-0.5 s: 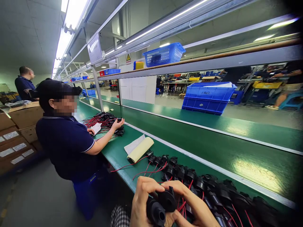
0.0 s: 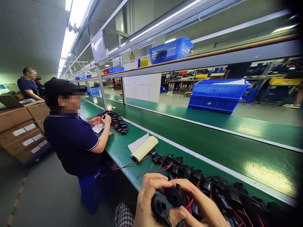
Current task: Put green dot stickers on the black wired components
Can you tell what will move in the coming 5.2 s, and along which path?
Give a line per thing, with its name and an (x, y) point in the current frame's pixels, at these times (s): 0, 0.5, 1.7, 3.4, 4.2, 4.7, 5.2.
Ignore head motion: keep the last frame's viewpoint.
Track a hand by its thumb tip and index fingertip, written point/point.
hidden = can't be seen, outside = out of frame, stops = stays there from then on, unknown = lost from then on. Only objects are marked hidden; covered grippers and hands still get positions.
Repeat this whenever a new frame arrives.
black wired pump component: (160, 206) (147, 194) (151, 210) (156, 222) (150, 200) hidden hidden
black wired pump component: (174, 195) (178, 191) (169, 202) (178, 207) (170, 199) (169, 200) (176, 214)
left hand: (189, 222)/(170, 186) (162, 190)/(154, 191) (175, 219)/(162, 191) (173, 218)/(165, 197) (159, 204)/(169, 199) unknown
right hand: (179, 205)/(171, 187) (179, 196)/(172, 184) (173, 206)/(160, 192) (195, 211)/(169, 197) (165, 206)/(163, 189) (171, 210)/(161, 188) outside/(158, 201)

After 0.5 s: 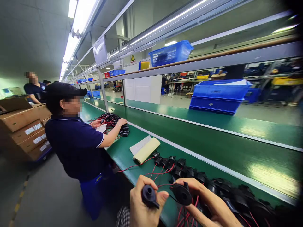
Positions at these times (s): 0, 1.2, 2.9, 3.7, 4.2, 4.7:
black wired pump component: (150, 196) (155, 212) (159, 224) (153, 203) hidden hidden
black wired pump component: (182, 194) (172, 205) (182, 209) (173, 201) (172, 203) (180, 216)
left hand: (165, 192)/(157, 193) (179, 221)/(165, 193) (177, 221)/(168, 199) (163, 206)/(173, 201) unknown
right hand: (183, 198)/(175, 186) (177, 208)/(163, 194) (199, 213)/(172, 199) (168, 208)/(166, 191) (175, 213)/(164, 190) outside/(161, 204)

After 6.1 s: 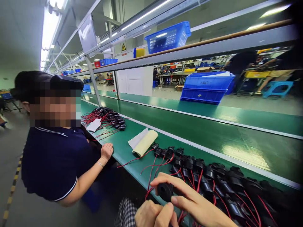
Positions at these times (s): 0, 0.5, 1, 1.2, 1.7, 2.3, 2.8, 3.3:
black wired pump component: hidden (141, 209) (128, 202) (130, 202) (135, 200) (112, 170) (95, 150) (93, 148)
black wired pump component: (165, 192) (142, 181) (129, 178) (128, 177) (126, 174) (110, 134) (96, 137) (93, 135)
right hand: (168, 198)/(152, 186) (144, 185)/(133, 178) (130, 182)/(121, 175) (130, 182)/(120, 175) (127, 178)/(119, 171) (109, 135)/(104, 133) (94, 138)/(91, 137) (89, 135)/(87, 137)

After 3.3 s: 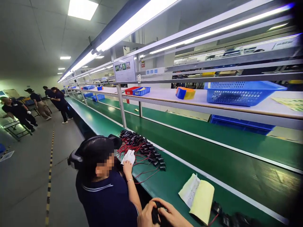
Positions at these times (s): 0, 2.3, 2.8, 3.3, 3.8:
black wired pump component: (155, 216) hidden hidden (148, 173) (162, 158)
black wired pump component: (160, 207) (168, 135) (172, 133) (174, 133) (177, 134)
right hand: (159, 211)/(150, 204) (172, 146)/(159, 148) (177, 145)/(164, 146) (180, 144)/(168, 146) (184, 142)/(172, 143)

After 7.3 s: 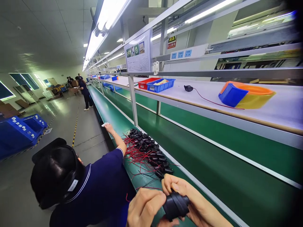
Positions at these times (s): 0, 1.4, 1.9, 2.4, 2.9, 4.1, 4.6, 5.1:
black wired pump component: (176, 206) hidden outside outside hidden hidden hidden outside
right hand: (170, 181)/(171, 195) outside unknown

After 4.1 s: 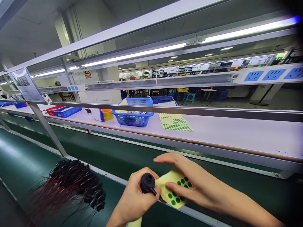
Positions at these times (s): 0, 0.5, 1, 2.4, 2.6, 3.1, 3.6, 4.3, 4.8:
black wired pump component: (148, 183) (132, 179) (109, 195) outside outside outside outside outside outside
yellow sheet of green dot stickers: (174, 189) (174, 121) (174, 130) stops
green dot sticker: hidden hidden (122, 187) hidden hidden hidden hidden outside outside
left hand: (165, 187)/(158, 188) (146, 176)/(144, 181) (122, 186)/(124, 187) outside outside outside outside outside outside
right hand: (168, 183)/(159, 167) (176, 120)/(178, 123) (129, 192)/(125, 191) outside outside outside outside outside outside

